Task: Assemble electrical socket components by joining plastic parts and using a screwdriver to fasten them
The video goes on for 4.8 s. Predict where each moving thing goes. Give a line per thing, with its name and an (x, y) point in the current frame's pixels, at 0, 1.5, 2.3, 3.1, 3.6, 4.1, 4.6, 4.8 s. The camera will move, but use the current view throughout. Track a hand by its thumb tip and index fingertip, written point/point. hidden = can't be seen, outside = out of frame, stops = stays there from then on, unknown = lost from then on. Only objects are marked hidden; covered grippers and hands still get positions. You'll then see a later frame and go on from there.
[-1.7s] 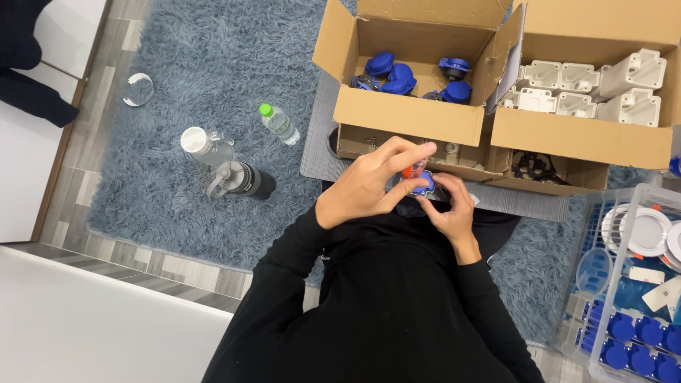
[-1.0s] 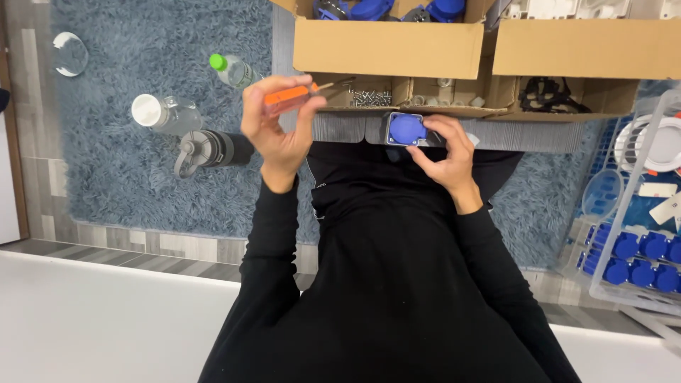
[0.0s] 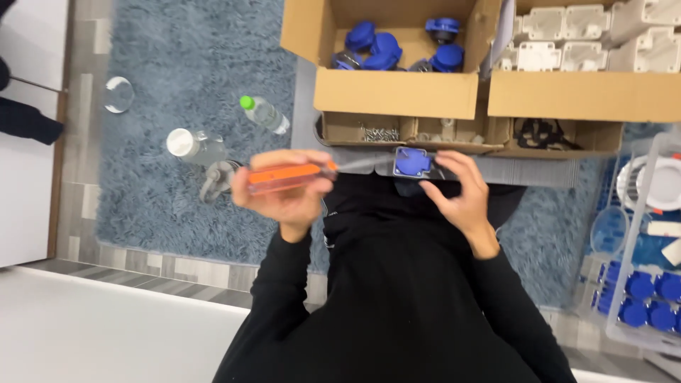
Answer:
orange-handled screwdriver: (298, 174) (351, 173) (323, 186) (324, 153) (334, 143) (364, 127) (394, 124) (391, 134)
left hand: (333, 183)/(237, 169) (370, 180)/(300, 144) (348, 198)/(262, 173) (344, 160)/(275, 128) (360, 150)/(307, 111) (391, 136)/(353, 94) (417, 146)/(406, 88) (412, 144)/(411, 109)
right hand: (423, 181)/(438, 158) (440, 190)/(443, 186) (421, 176)/(419, 156) (389, 173)/(393, 175) (399, 172)/(406, 179) (408, 174)/(420, 187) (405, 174)/(413, 183) (405, 176)/(413, 184)

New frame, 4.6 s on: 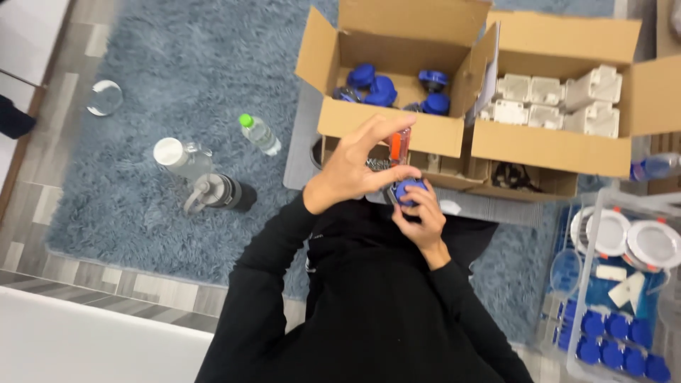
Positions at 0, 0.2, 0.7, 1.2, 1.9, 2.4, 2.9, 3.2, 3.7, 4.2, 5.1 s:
orange-handled screwdriver: (400, 150) (398, 158) (390, 154) (392, 154) (397, 161) (400, 165) (399, 162) (399, 158) (399, 156) (400, 169) (396, 165)
left hand: (417, 171)/(414, 120) (415, 169)/(417, 138) (403, 159)/(412, 127) (402, 154)/(410, 123) (395, 147)/(419, 133) (396, 154)/(422, 144) (394, 155)/(419, 139) (400, 161)/(415, 131) (400, 155)/(417, 129) (397, 165)/(423, 152) (393, 162)/(417, 147)

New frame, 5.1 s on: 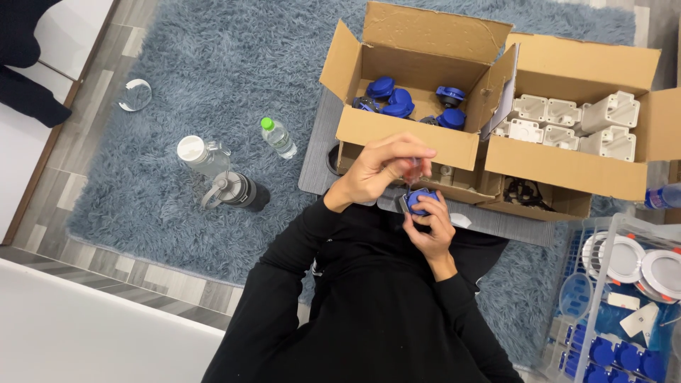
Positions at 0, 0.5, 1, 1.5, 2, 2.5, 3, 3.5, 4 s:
orange-handled screwdriver: (413, 171) (424, 172) (434, 171) (424, 175) (421, 179) (425, 186) (424, 190) (421, 192) (415, 182)
left hand: (410, 168)/(434, 156) (415, 159)/(446, 153) (439, 170)/(453, 148) (435, 194)/(442, 155) (434, 192)/(438, 160) (431, 187)/(444, 167) (430, 190)/(449, 174) (429, 195)/(446, 175) (427, 193)/(434, 163)

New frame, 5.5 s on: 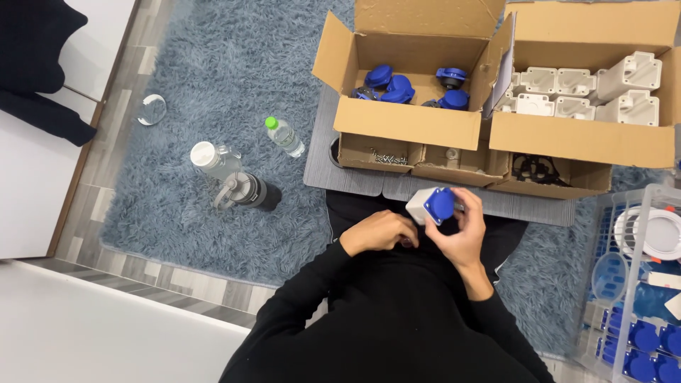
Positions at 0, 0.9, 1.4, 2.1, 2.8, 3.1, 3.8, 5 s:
white socket with blue lid: (432, 205) (416, 219) (424, 216) (427, 216) (429, 211) (424, 212) (427, 210) (431, 215)
left hand: (404, 238)/(416, 247) (414, 232)/(421, 196) (419, 243)/(422, 186) (423, 238)/(423, 191) (421, 236)/(419, 186) (409, 214)/(419, 186) (421, 225)/(420, 185) (418, 227)/(421, 191)
right hand: (425, 218)/(458, 189) (424, 246)/(439, 194) (430, 235)/(438, 203) (429, 227)/(436, 199) (434, 222)/(446, 187) (424, 231)/(430, 203) (426, 231)/(439, 194) (426, 236)/(442, 198)

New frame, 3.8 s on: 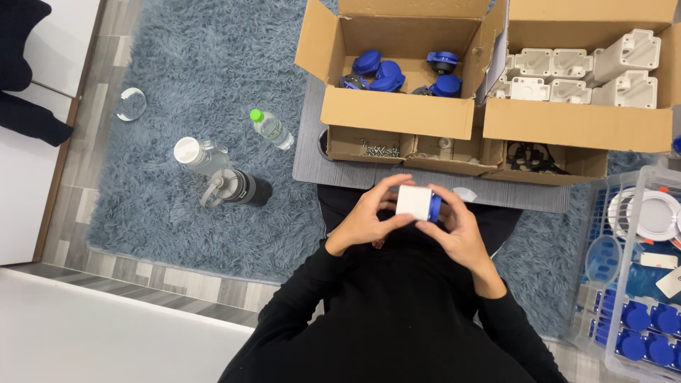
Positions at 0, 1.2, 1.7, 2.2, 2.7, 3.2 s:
white socket with blue lid: (418, 203) (423, 208) (421, 207) (420, 208) (487, 211) outside
left hand: (413, 220)/(411, 178) (410, 221)/(412, 184) (413, 226)/(415, 182) (417, 231)/(418, 201) (417, 211)/(420, 195) (420, 201)/(421, 195)
right hand: (418, 225)/(431, 186) (418, 230)/(433, 191) (416, 226)/(431, 187) (443, 209)/(431, 182) (488, 226)/(507, 199) outside

